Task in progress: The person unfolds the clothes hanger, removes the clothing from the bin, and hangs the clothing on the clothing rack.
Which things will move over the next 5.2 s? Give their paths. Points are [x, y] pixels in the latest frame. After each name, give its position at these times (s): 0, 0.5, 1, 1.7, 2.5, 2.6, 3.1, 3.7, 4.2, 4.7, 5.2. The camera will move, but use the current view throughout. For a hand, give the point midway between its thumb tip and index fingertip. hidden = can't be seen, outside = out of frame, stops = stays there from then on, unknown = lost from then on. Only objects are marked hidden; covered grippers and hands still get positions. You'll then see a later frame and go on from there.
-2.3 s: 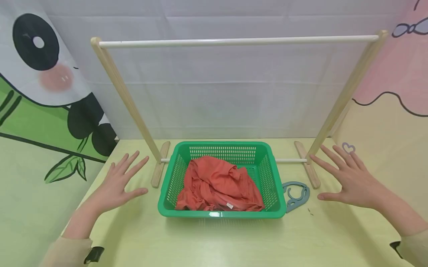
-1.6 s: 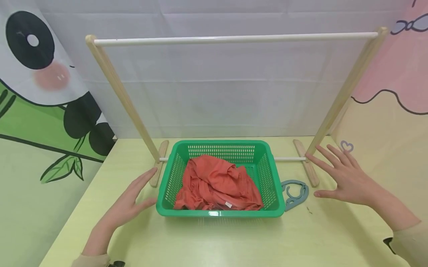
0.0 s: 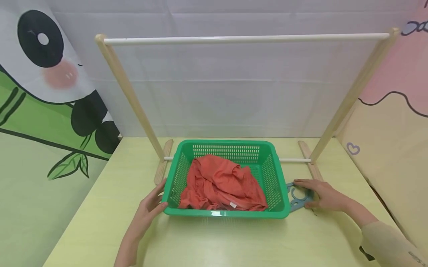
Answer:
blue folding clothes hanger: [308, 193] [310, 196] [312, 201] [314, 203] [315, 214] [316, 215] [317, 219] [326, 200] [320, 182] [302, 174] [276, 172]
right hand: [292, 194] [292, 197] [291, 200] [294, 200] [299, 198] [300, 198] [305, 202] [319, 183] [319, 167] [305, 159] [280, 156]

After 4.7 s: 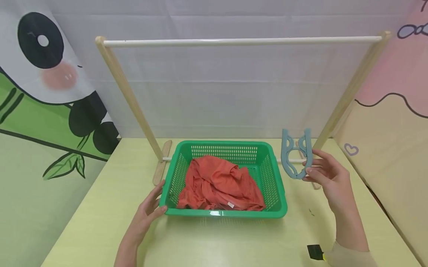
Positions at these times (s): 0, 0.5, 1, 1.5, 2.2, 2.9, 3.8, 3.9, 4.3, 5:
blue folding clothes hanger: [298, 174] [273, 172] [261, 173] [252, 173] [245, 164] [245, 157] [242, 167] [240, 172] [240, 171] [241, 161]
left hand: [160, 193] [160, 192] [160, 186] [188, 156] [225, 137] [228, 133] [230, 133] [228, 138] [228, 137] [208, 135]
right hand: [301, 159] [277, 156] [265, 158] [255, 157] [249, 147] [250, 123] [248, 132] [246, 137] [247, 137] [269, 134]

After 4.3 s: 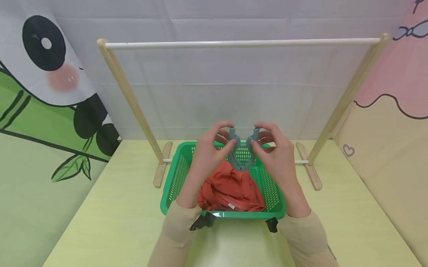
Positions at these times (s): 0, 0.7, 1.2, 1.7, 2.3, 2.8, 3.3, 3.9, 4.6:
blue folding clothes hanger: [241, 167] [242, 158] [249, 141] [252, 136] [251, 139] [246, 139] [242, 136] [240, 136] [240, 139]
left hand: [229, 134] [209, 133] [209, 132] [212, 139] [218, 148] [213, 147] [211, 144] [212, 144] [216, 150]
right hand: [248, 134] [269, 131] [282, 122] [289, 123] [286, 127] [272, 135] [269, 137] [266, 142] [262, 146]

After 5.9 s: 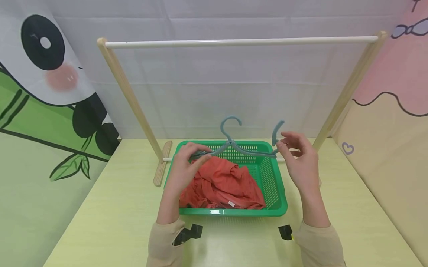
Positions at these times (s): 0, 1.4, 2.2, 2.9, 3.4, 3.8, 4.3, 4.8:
blue folding clothes hanger: [231, 142] [225, 143] [222, 140] [223, 141] [230, 144] [230, 145] [232, 146] [238, 145]
left hand: [206, 154] [200, 154] [198, 152] [199, 153] [205, 155] [206, 156] [202, 156] [191, 147]
right hand: [274, 138] [296, 137] [296, 148] [289, 151] [267, 157] [266, 160] [269, 160] [274, 160]

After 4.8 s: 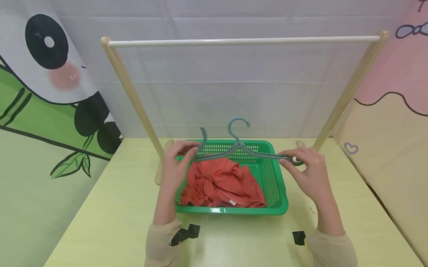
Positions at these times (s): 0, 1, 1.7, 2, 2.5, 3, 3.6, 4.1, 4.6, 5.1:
blue folding clothes hanger: [239, 145] [240, 149] [242, 148] [246, 146] [254, 139] [249, 141] [243, 143] [237, 143] [236, 141] [225, 137]
left hand: [193, 146] [184, 139] [172, 142] [168, 144] [171, 148] [184, 149] [205, 155] [203, 155] [204, 152] [196, 151]
right hand: [275, 159] [277, 162] [280, 161] [282, 159] [287, 157] [282, 158] [277, 160] [272, 159] [271, 154] [274, 149]

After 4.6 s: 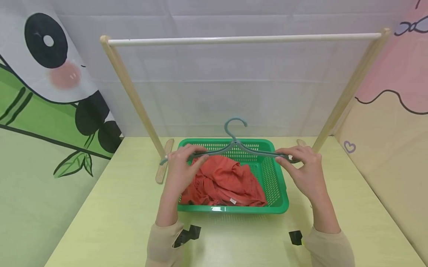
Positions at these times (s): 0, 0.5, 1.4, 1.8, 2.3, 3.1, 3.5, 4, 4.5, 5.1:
blue folding clothes hanger: [235, 142] [224, 139] [201, 131] [197, 130] [195, 131] stops
left hand: [203, 153] [194, 153] [172, 145] [168, 145] [166, 146] stops
right hand: [270, 156] [273, 152] [247, 170] [248, 189] [255, 197] [245, 173] [247, 191] [252, 200] [249, 193] [250, 184]

